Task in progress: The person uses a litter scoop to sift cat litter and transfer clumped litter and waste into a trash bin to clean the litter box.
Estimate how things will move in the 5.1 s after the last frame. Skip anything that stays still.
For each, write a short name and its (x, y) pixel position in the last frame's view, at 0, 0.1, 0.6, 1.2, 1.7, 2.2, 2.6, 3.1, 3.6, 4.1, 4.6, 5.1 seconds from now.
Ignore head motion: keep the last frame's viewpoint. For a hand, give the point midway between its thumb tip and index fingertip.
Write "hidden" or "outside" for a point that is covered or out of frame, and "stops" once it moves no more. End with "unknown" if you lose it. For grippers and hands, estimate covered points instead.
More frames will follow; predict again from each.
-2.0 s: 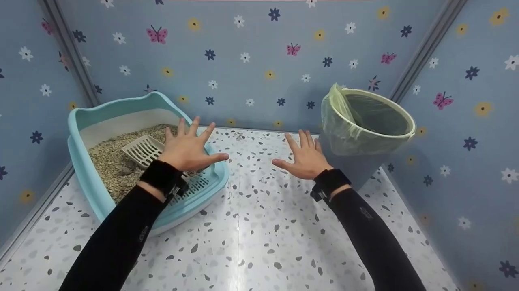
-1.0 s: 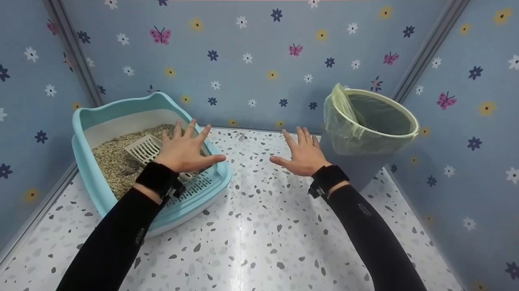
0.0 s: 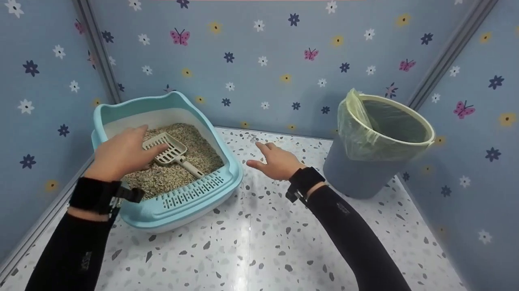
light blue litter box: (165, 160) (165, 160) (165, 160) (165, 161) (165, 160) (173, 160) (189, 161) (206, 162) (219, 163) (224, 163) stops
left hand: (154, 130) (140, 132) (108, 151) (120, 166) (117, 165) (125, 162) (142, 154) (161, 146) (176, 143) (183, 144) stops
right hand: (247, 149) (244, 149) (229, 153) (222, 155) (224, 156) (229, 161) (241, 169) (255, 176) (266, 180) (271, 183) (270, 163) (268, 159)

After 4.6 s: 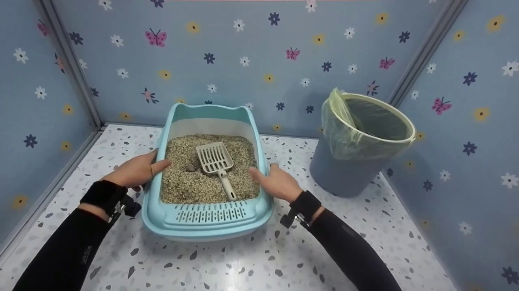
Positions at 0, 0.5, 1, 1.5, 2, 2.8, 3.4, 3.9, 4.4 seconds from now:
light blue litter box: (208, 170) (209, 170) (210, 170) (213, 171) (222, 176) (230, 180) stops
beige slotted litter scoop: (217, 163) (217, 163) (217, 163) (217, 163) (217, 163) (217, 163) (217, 163) (217, 163) (228, 159)
left hand: (164, 150) (163, 150) (163, 150) (169, 149) (176, 153) (181, 157) stops
right hand: (255, 166) (254, 162) (253, 164) (257, 165) (265, 169) (269, 174) (256, 167) (245, 183) (241, 190)

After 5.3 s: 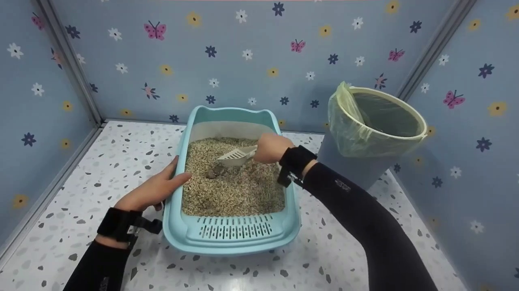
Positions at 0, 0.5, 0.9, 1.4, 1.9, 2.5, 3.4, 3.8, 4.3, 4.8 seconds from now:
beige slotted litter scoop: (239, 156) (264, 179) (269, 196) (272, 192) (278, 188) (269, 182) (257, 181) (254, 182) stops
right hand: (257, 153) (279, 164) (282, 174) (277, 162) (266, 158) (273, 158) (264, 167) stops

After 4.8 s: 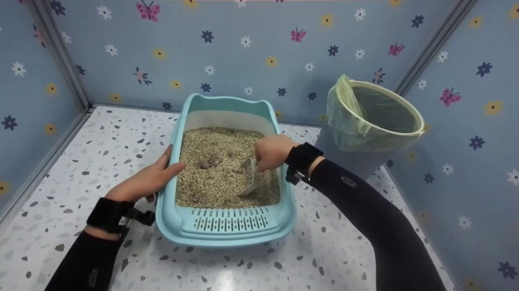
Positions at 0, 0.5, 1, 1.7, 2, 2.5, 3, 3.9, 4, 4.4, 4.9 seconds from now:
beige slotted litter scoop: (250, 175) (247, 175) (243, 176) (216, 181) (211, 181) (210, 182) (209, 181) (204, 180) stops
right hand: (259, 162) (258, 162) (253, 166) (225, 178) (219, 182) stops

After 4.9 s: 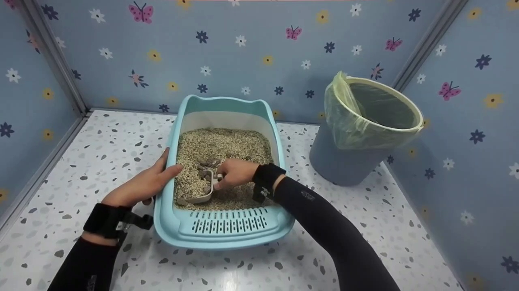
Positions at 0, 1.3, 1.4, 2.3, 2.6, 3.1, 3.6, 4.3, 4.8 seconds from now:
beige slotted litter scoop: (201, 184) (198, 172) (199, 168) (206, 147) (208, 143) (222, 138) (237, 147) (253, 157) (250, 161)
right hand: (216, 180) (216, 171) (216, 169) (221, 155) (224, 152) (235, 149) (252, 152) (267, 161) (265, 164)

